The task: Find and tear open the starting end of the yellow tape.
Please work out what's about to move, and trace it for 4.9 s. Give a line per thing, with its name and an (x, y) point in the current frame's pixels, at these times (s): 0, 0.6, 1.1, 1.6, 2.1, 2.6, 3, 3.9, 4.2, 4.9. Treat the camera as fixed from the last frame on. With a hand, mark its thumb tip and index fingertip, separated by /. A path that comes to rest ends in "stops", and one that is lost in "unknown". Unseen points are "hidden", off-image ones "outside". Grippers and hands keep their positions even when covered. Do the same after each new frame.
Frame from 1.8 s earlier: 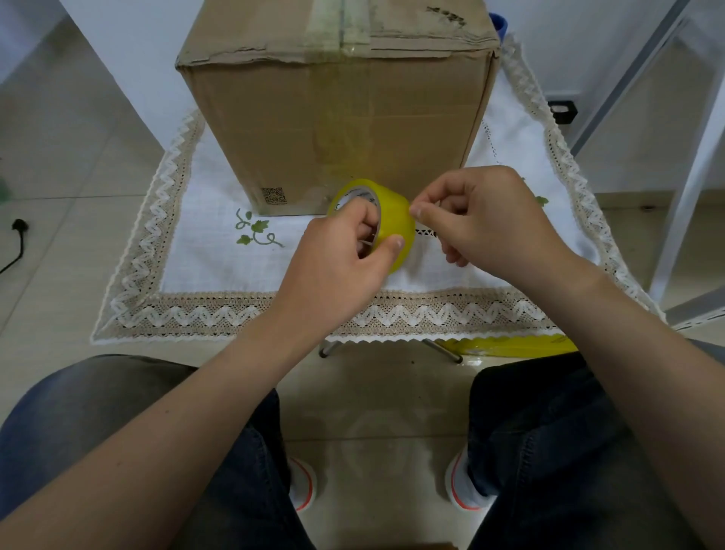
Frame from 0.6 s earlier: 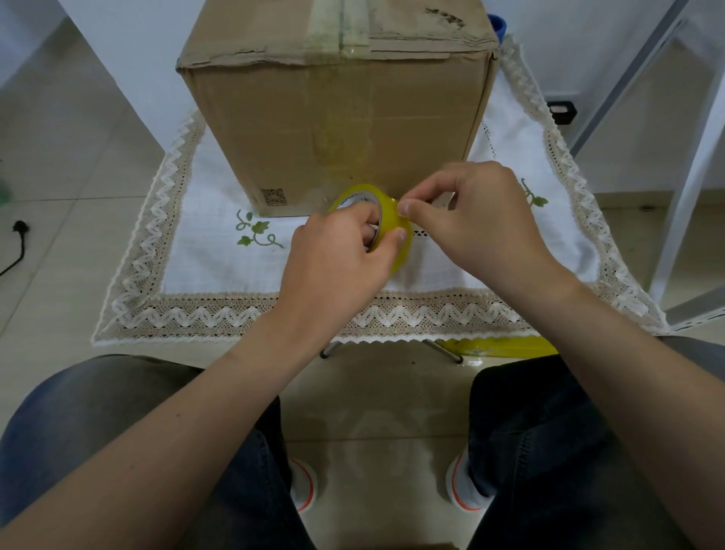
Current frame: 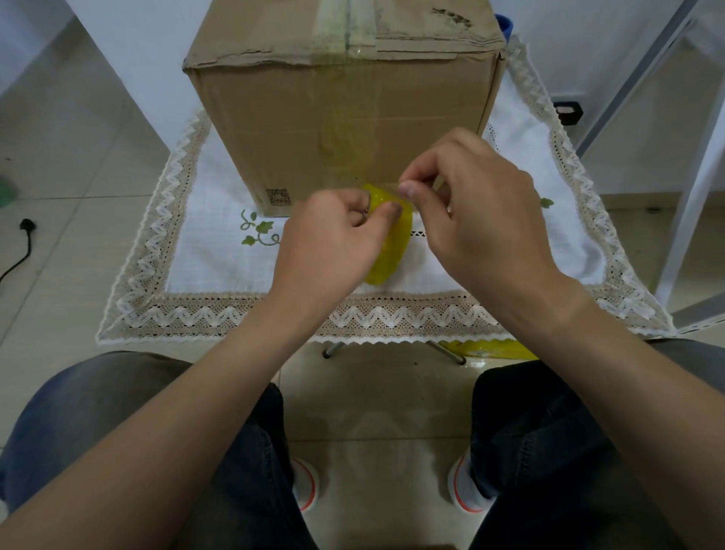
yellow tape roll: (379, 234) (392, 249) (396, 250) (402, 245) (401, 248) (404, 250) (402, 253) (392, 239) stops
left hand: (393, 195)/(357, 235) (401, 193)/(370, 254) (398, 199)/(364, 252) (392, 195)/(370, 187) (401, 198)/(392, 188) (403, 192)/(389, 190) (403, 191)/(400, 194) (388, 181)/(393, 176) stops
right hand: (406, 182)/(408, 188) (415, 168)/(417, 174) (416, 159)/(419, 165) (413, 163)/(413, 166) (412, 166)/(412, 169) (411, 169)/(408, 170) (406, 169)/(403, 169) (416, 176)/(414, 179) (405, 181)/(413, 180) (390, 195)/(383, 180)

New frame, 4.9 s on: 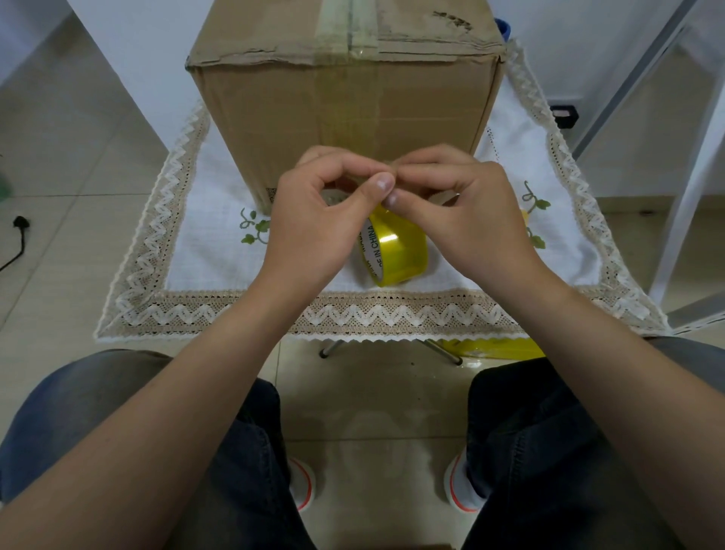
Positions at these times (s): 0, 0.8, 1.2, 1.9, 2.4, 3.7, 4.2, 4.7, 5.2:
yellow tape roll: (393, 243) (380, 243) (392, 248) (414, 227) (391, 247) (378, 271) (393, 258) (404, 231) (401, 205)
left hand: (387, 181)/(390, 173) (378, 177)/(381, 169) (371, 161)/(396, 160) (404, 216)/(409, 234) (406, 235)/(385, 225) (397, 210)/(410, 220) (403, 213)/(384, 185) (404, 222)/(411, 231) (397, 229)/(405, 218)
right hand: (390, 194)/(384, 179) (374, 208)/(370, 183) (383, 194)/(384, 203) (409, 169)/(408, 158) (415, 187)/(412, 180) (414, 206)/(412, 194) (421, 187)/(421, 143) (416, 181)/(423, 150) (395, 189)/(397, 214)

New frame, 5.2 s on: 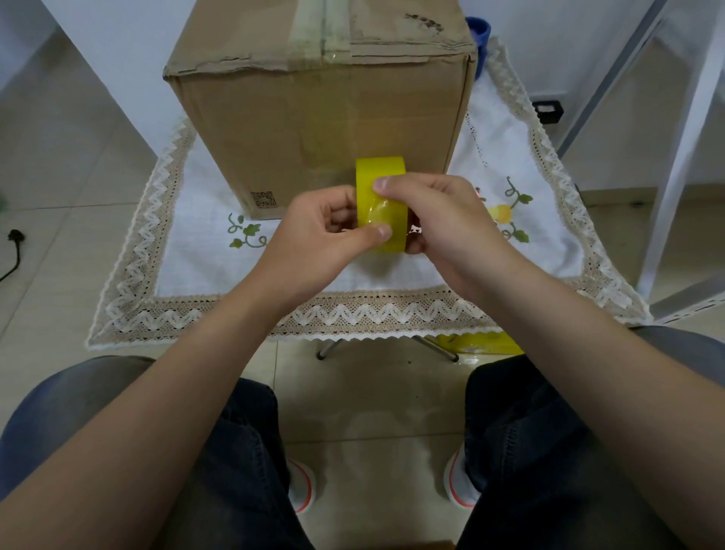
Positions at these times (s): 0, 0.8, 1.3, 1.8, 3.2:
yellow tape roll: (382, 204) (372, 217) (358, 208) (436, 185) (535, 168)
left hand: (379, 227)/(387, 217) (366, 209)/(363, 239) (352, 189)/(346, 226) (353, 186)/(382, 236) (349, 190)/(379, 220)
right hand: (375, 188)/(378, 213) (372, 188)/(379, 228) (356, 213)/(355, 221) (433, 191)/(474, 204) (461, 204)/(454, 170)

